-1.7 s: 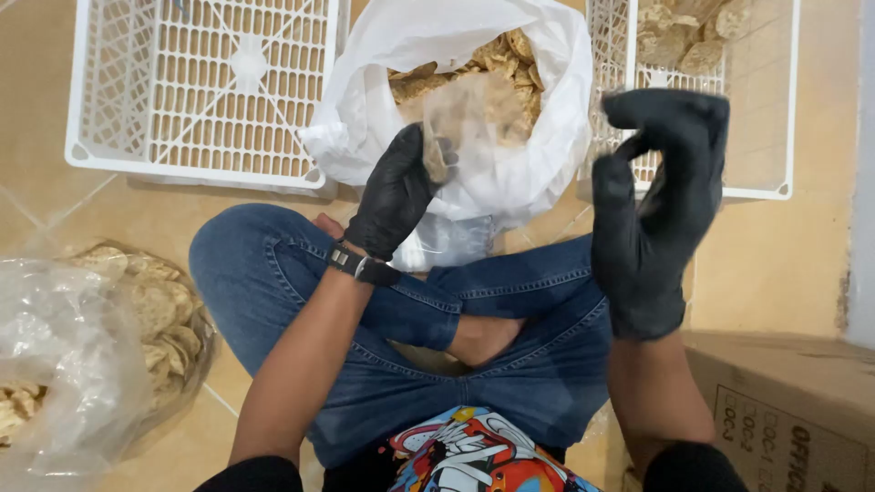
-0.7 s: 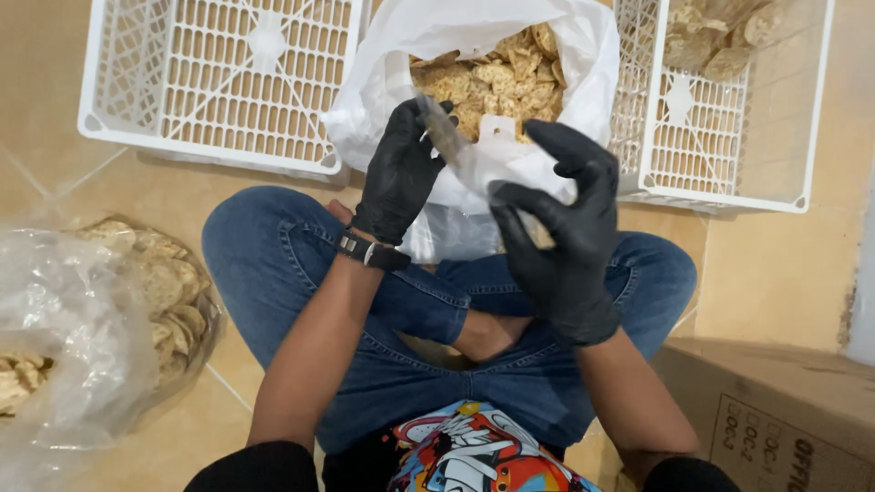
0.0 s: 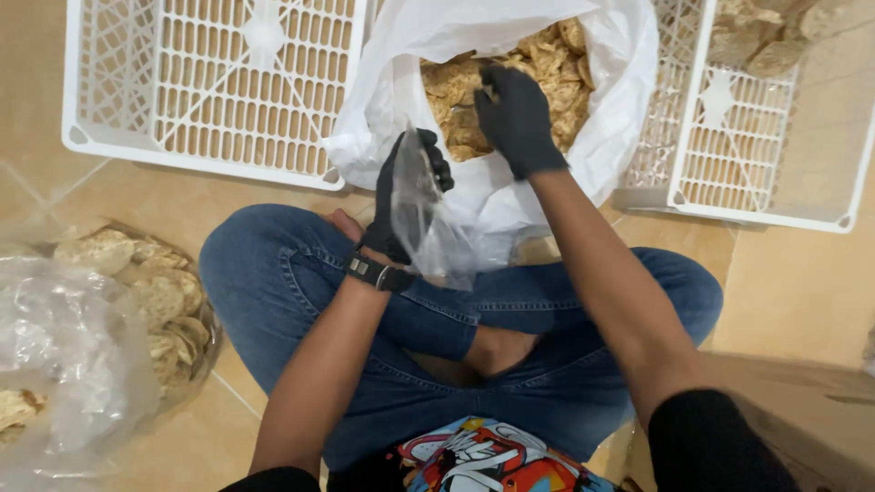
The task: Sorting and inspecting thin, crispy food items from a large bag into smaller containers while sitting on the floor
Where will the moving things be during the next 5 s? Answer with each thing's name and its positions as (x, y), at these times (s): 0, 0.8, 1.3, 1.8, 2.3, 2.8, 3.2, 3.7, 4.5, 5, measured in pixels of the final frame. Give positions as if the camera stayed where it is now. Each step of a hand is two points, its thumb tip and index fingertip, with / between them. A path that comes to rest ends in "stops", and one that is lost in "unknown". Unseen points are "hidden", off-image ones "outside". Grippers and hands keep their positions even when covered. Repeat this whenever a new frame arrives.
small clear plastic bag: (424, 212) (452, 197) (456, 179) (465, 163) (407, 98) (448, 139) (452, 193) (452, 209) (451, 191) (460, 197)
round golden chip: hidden (583, 196) (506, 223) (459, 172) hidden hidden hidden hidden hidden hidden
round golden chip: hidden hidden hidden hidden hidden hidden hidden hidden (538, 139) (462, 229)
left hand: (410, 133)/(423, 139) (410, 138)/(418, 130) (407, 138)/(412, 123) (421, 146)/(432, 137) (408, 156)/(431, 157) (411, 152)/(425, 154) (418, 142)/(435, 141) (419, 150)/(433, 132) (417, 147)/(432, 138) (423, 151)/(437, 141)
right hand: (477, 90)/(479, 75) (619, 190)/(642, 206) (531, 220)/(548, 237) (484, 202)/(466, 175) (481, 110)/(476, 82) (445, 116)/(428, 78) (437, 171)/(419, 152) (501, 75)/(492, 65) (582, 130)/(582, 128) (485, 214)/(483, 221)

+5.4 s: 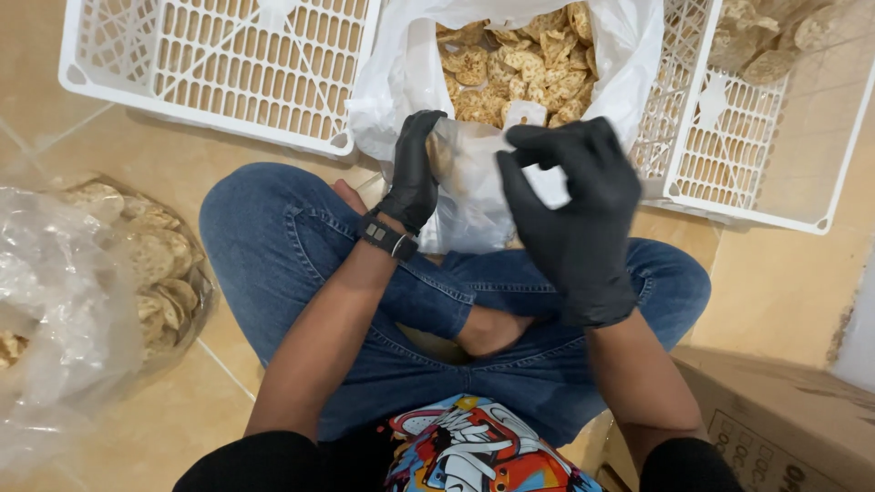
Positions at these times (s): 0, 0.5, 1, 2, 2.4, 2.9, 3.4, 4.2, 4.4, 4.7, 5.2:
small clear plastic bag: (462, 167) (492, 164) (531, 114) (530, 118) (520, 132) (522, 123) (517, 114) (509, 106) (508, 100) (508, 108) (499, 119)
round golden chip: hidden hidden hidden hidden hidden hidden (596, 40) (577, 59) hidden hidden hidden
round golden chip: hidden hidden hidden hidden hidden hidden hidden (656, 7) (656, 7) (656, 7) (600, 48)
left hand: (428, 118)/(437, 112) (472, 87)/(484, 91) (511, 47)/(526, 51) (511, 55)/(509, 50) (501, 71)/(507, 65) (509, 58)/(512, 60) (502, 46)/(515, 55) (490, 38)/(490, 39) (487, 39)/(487, 38) (481, 37)/(478, 31) (476, 62)/(488, 53)
right hand: (506, 148)/(510, 140) (611, 104)/(614, 94) (560, 115)/(564, 82) (599, 92)/(600, 71) (571, 78)/(591, 69) (571, 73)/(587, 64) (612, 47)/(612, 47) (590, 65)/(602, 68) (574, 66)/(584, 57) (681, 21)/(671, 13) (604, 49)/(606, 50)

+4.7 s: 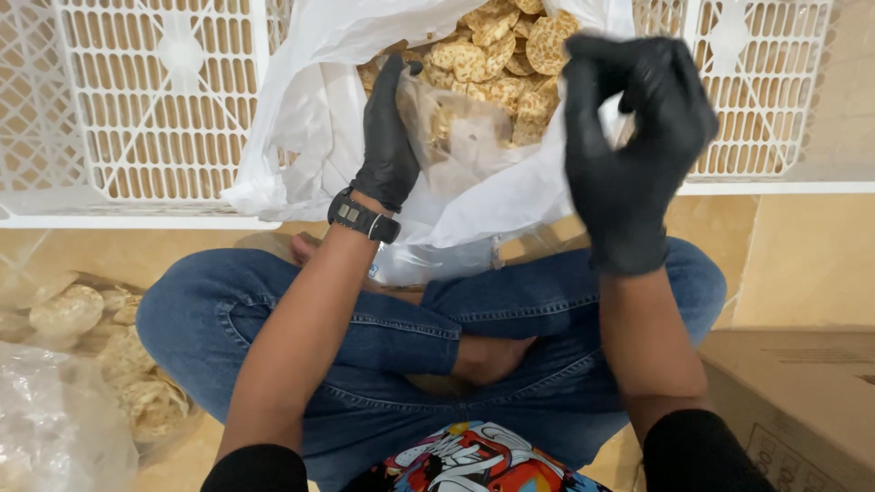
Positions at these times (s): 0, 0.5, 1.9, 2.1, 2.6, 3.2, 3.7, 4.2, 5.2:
small clear plastic bag: (451, 134) (447, 144) (455, 136) (450, 129) (457, 123) (455, 126) (428, 141) (447, 140) (454, 137)
round golden chip: (550, 44) (547, 38) (455, 160) (469, 168) (429, 130) (450, 138) hidden hidden hidden
left hand: (393, 67)/(397, 50) (403, 88)/(417, 72) (407, 73)/(409, 61) (401, 70)/(399, 62) (412, 74)/(415, 71) (398, 71)/(409, 52) (413, 99)/(413, 67) (414, 91)/(428, 73) (410, 84)/(420, 69)
right hand: (593, 54)/(571, 51) (551, 39)/(556, 38) (492, 138)/(495, 164) (503, 143)/(514, 169) (454, 108)/(459, 121) (565, 84)/(525, 117) (511, 94)/(519, 66) (493, 57)/(508, 70) (441, 145)/(445, 156)

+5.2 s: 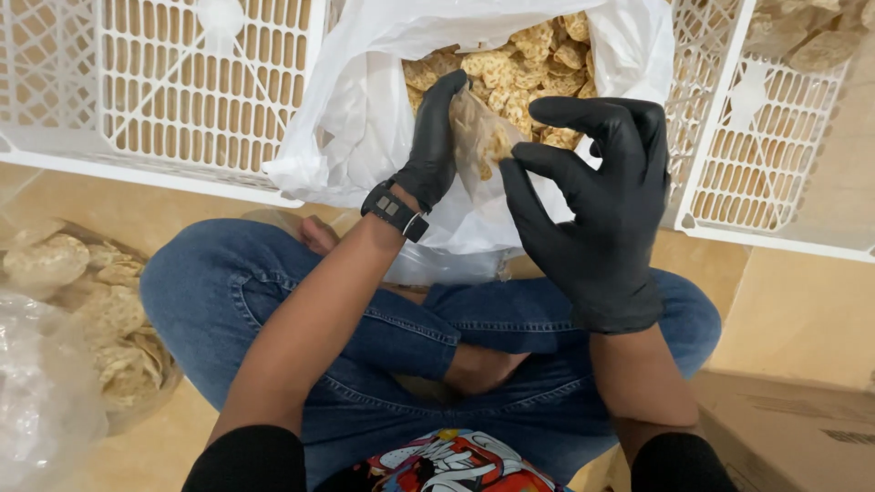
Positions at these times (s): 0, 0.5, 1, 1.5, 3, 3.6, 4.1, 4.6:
small clear plastic bag: (484, 144) (491, 139) (476, 134) (473, 128) (485, 130) (482, 120) (491, 126) (501, 122)
round golden chip: hidden hidden hidden hidden hidden hidden (563, 43) (603, 111)
left hand: (451, 84)/(461, 72) (450, 79)/(461, 75) (437, 91)/(446, 70) (433, 70)/(443, 67) (442, 66)/(447, 80) (434, 69)/(453, 59) (437, 66)/(442, 48) (434, 66)/(442, 51)
right hand: (516, 148)/(521, 160) (617, 126)/(610, 113) (555, 92)/(555, 65) (510, 47)/(544, 38) (521, 125)/(538, 103) (560, 41)/outside (588, 34)/(598, 44) (676, 87)/(690, 118)

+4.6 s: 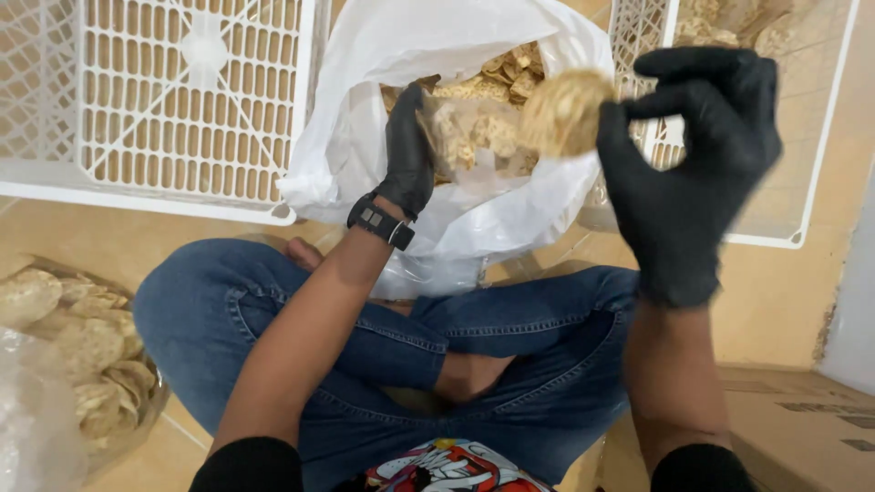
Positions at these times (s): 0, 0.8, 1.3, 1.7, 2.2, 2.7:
small clear plastic bag: (473, 139) (476, 137) (480, 122) (490, 141) (589, 183) (741, 98)
round golden chip: (565, 113) (487, 142) (481, 125) hidden hidden hidden
left hand: (411, 91)/(416, 79) (407, 97)/(411, 84) (422, 91)/(444, 89) (444, 94)/(471, 97) (525, 139)/(540, 152) (540, 131)/(545, 123)
right hand: (619, 92)/(631, 114) (510, 176)/(516, 140) (523, 161)/(526, 162) (459, 160)/(518, 127) (574, 207)/(610, 154) (750, 105)/(782, 95)

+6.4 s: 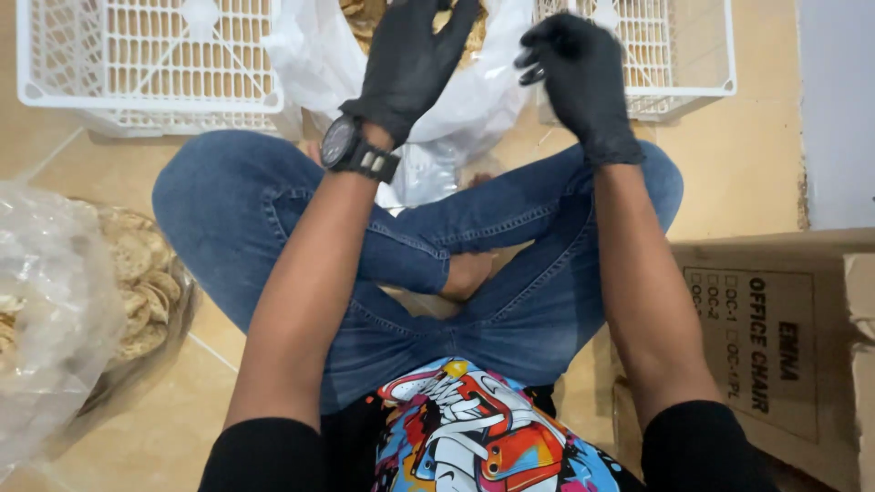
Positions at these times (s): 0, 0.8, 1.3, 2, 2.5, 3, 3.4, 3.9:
small clear plastic bag: hidden outside (459, 12) outside (440, 3) outside outside (421, 2)
left hand: (468, 2)/outside outside (450, 7)/(444, 13) outside (417, 14)/(419, 19) outside outside (425, 7)/(413, 7)
right hand: (543, 53)/(528, 46) outside (473, 5)/(475, 24) outside outside outside outside outside

